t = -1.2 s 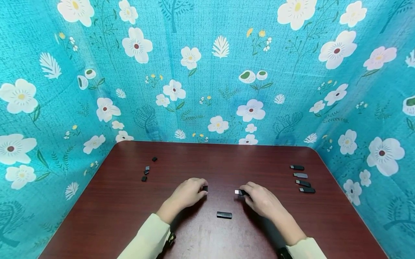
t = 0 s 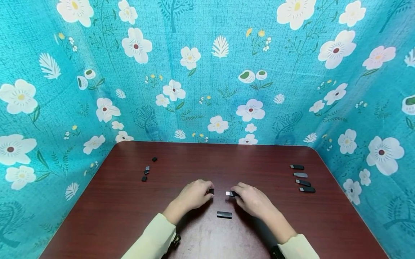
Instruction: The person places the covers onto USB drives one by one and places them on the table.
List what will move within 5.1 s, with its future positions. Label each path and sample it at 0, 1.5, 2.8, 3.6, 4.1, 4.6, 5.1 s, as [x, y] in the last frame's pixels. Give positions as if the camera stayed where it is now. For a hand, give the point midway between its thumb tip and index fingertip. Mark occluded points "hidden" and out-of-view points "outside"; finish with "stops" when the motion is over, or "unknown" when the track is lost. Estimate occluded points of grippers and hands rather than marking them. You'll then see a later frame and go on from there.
black USB cap: [211, 191] [217, 194] [219, 194] [221, 194] [222, 192] [222, 193] [223, 197]
left hand: [217, 193] [223, 196] [225, 197] [225, 196] [225, 194] [226, 197] [225, 199]

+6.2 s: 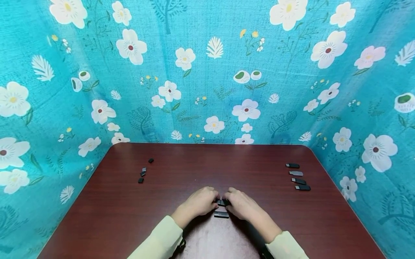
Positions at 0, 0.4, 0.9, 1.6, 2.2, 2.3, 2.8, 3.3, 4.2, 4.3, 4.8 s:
left hand: [221, 204] [217, 198] [203, 193] [183, 190] [168, 187] [165, 186] [157, 183] [152, 181] [146, 181] stops
right hand: [230, 205] [232, 200] [248, 194] [272, 193] [288, 192] [291, 192] [302, 191] [308, 190] stops

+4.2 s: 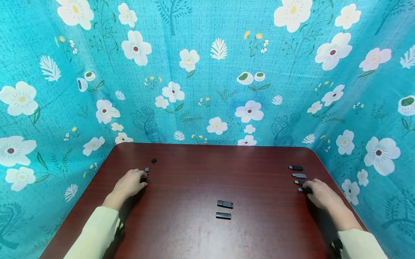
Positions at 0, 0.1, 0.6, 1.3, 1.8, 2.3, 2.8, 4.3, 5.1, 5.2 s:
black USB drive: [305, 190] [305, 190] [305, 190] [305, 189] [299, 191] [287, 190] [277, 191] [254, 189] [244, 188] [243, 187]
black USB cap: [143, 180] [143, 180] [143, 180] [144, 178] [148, 179] [158, 179] [169, 180] [200, 183] [210, 184] [210, 184]
left hand: [149, 181] [148, 181] [147, 181] [149, 180] [151, 180] [164, 180] [177, 181] [206, 185] [215, 186] [216, 186]
right hand: [311, 191] [311, 191] [311, 191] [311, 192] [304, 192] [290, 192] [280, 193] [258, 191] [248, 189] [246, 188]

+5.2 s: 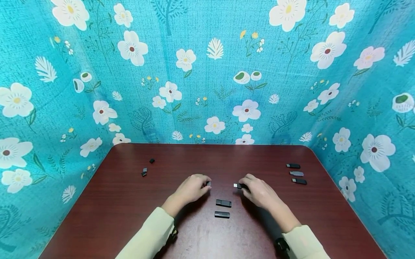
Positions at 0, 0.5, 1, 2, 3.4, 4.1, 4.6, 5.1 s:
black USB drive: [241, 186] [235, 186] [231, 186] [227, 186] [227, 185] [226, 193] stops
black USB cap: [208, 183] [214, 184] [217, 185] [219, 186] [221, 184] [220, 192] stops
left hand: [214, 185] [220, 186] [223, 186] [225, 187] [225, 185] [222, 194] [220, 191] [194, 181]
right hand: [244, 187] [239, 187] [234, 187] [231, 187] [230, 186] [231, 196] [230, 193] [248, 185]

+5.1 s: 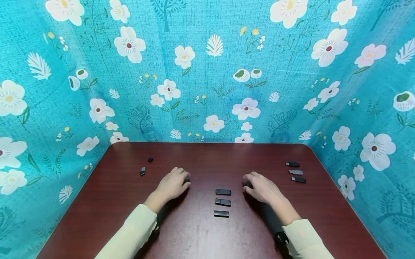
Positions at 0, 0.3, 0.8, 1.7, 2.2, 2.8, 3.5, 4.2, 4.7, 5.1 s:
black USB drive: [299, 180] [299, 180] [299, 180] [298, 180] [297, 179] [297, 180] [288, 180] [265, 179] [248, 179] [236, 179]
black USB cap: [143, 173] [143, 173] [142, 174] [142, 174] [141, 172] [141, 171] [148, 172] [176, 175] [193, 177] [204, 177]
left hand: [193, 181] [179, 180] [163, 177] [147, 174] [146, 173] [146, 173] [154, 172] [183, 176] [198, 179] [209, 179]
right hand: [247, 184] [261, 183] [279, 183] [304, 181] [304, 181] [302, 181] [292, 180] [268, 180] [251, 180] [240, 180]

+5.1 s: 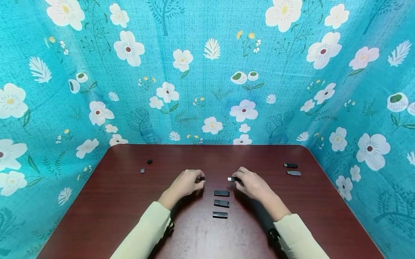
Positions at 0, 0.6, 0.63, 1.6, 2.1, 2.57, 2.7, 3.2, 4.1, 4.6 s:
black USB drive: [234, 180] [227, 181] [226, 181] [223, 181] [223, 181] [223, 180] [223, 179] [223, 180] [223, 184] [223, 184]
black USB cap: [202, 178] [210, 180] [211, 180] [214, 181] [216, 180] [217, 179] [217, 178] [218, 179] [216, 184] [216, 184]
left hand: [207, 180] [215, 181] [216, 181] [219, 183] [220, 183] [221, 180] [221, 179] [222, 180] [220, 183] [194, 176]
right hand: [238, 181] [231, 182] [230, 182] [226, 183] [225, 183] [225, 181] [225, 180] [227, 181] [227, 185] [246, 180]

